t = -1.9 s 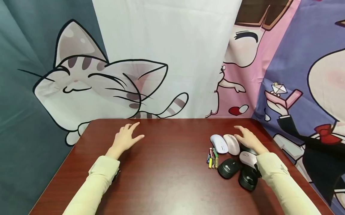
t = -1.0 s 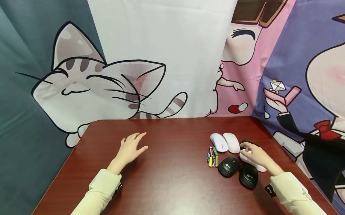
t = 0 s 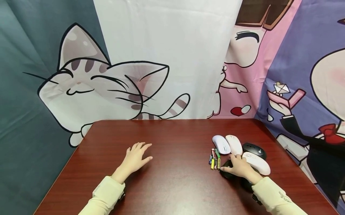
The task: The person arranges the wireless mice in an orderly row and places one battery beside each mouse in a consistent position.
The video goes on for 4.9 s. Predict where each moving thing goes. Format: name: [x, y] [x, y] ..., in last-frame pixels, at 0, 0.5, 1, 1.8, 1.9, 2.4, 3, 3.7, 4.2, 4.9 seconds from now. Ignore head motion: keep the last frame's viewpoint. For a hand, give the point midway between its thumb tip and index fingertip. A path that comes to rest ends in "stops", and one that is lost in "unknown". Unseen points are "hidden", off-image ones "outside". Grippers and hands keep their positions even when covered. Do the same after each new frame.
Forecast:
black wireless mouse: [228, 169] [227, 168] [227, 169] [207, 145] [200, 141] [170, 131] [147, 137] [141, 146] stops
left hand: [150, 151] [149, 150] [148, 151] [148, 153] [147, 152] [144, 153] [137, 154] [134, 156] stops
right hand: [226, 166] [226, 170] [227, 170] [205, 147] [198, 143] [167, 132] [143, 137] [137, 147] [136, 150] [136, 143]

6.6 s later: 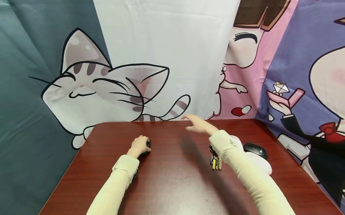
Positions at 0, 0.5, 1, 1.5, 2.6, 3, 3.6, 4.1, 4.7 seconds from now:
pale pink wireless mouse: [260, 163] [260, 163] [260, 163] [260, 163] [256, 162] [255, 162] [255, 161] [254, 160] [247, 155]
right hand: [183, 124] [205, 118] [228, 128] [245, 148] [253, 164] [251, 163] [250, 162] [248, 161] [241, 152]

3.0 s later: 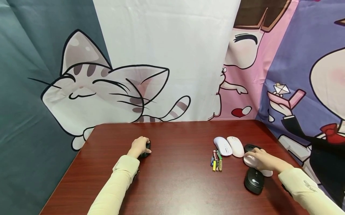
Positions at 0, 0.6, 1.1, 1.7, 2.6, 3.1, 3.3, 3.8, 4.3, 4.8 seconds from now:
pale pink wireless mouse: [256, 163] [255, 163] [254, 162] [248, 157] [205, 145] [186, 146] [178, 146] [169, 148] stops
right hand: [252, 165] [251, 164] [249, 162] [241, 154] [201, 139] [181, 139] [174, 139] [165, 141] stops

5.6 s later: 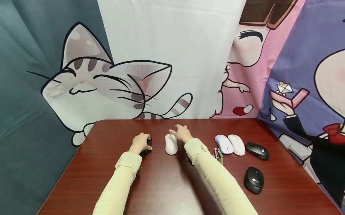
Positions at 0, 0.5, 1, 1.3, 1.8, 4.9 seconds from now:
black wireless mouse: [254, 180] [254, 180] [254, 180] [254, 180] [254, 180] [242, 169]
left hand: [150, 145] [150, 144] [150, 144] [149, 144] [159, 141] [174, 146]
right hand: [172, 129] [179, 126] [193, 125] [204, 128] [226, 133] [237, 165]

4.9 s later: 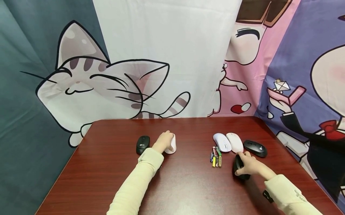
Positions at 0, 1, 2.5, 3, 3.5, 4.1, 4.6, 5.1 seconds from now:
black wireless mouse: [240, 167] [202, 144] [193, 142] stops
right hand: [236, 164] [199, 142] [188, 142] unknown

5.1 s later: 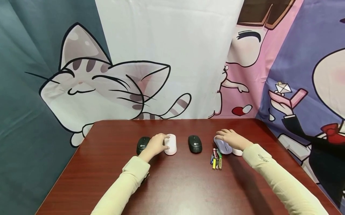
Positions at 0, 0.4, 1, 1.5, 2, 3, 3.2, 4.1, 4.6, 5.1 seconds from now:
lavender wireless mouse: [223, 145] [223, 145] [221, 145] [221, 145] [221, 145] [216, 144] [211, 151] [199, 182] [201, 182] [202, 182]
small blue battery: [212, 159] [212, 159] [212, 159] [212, 159] [212, 159] [207, 158] [206, 158] [200, 157] stops
left hand: [169, 143] [159, 142] [150, 145] [147, 146] stops
right hand: [221, 139] [223, 144] [220, 150] [220, 150] [219, 150] [215, 149] [211, 156] [197, 190] [200, 186] [199, 185]

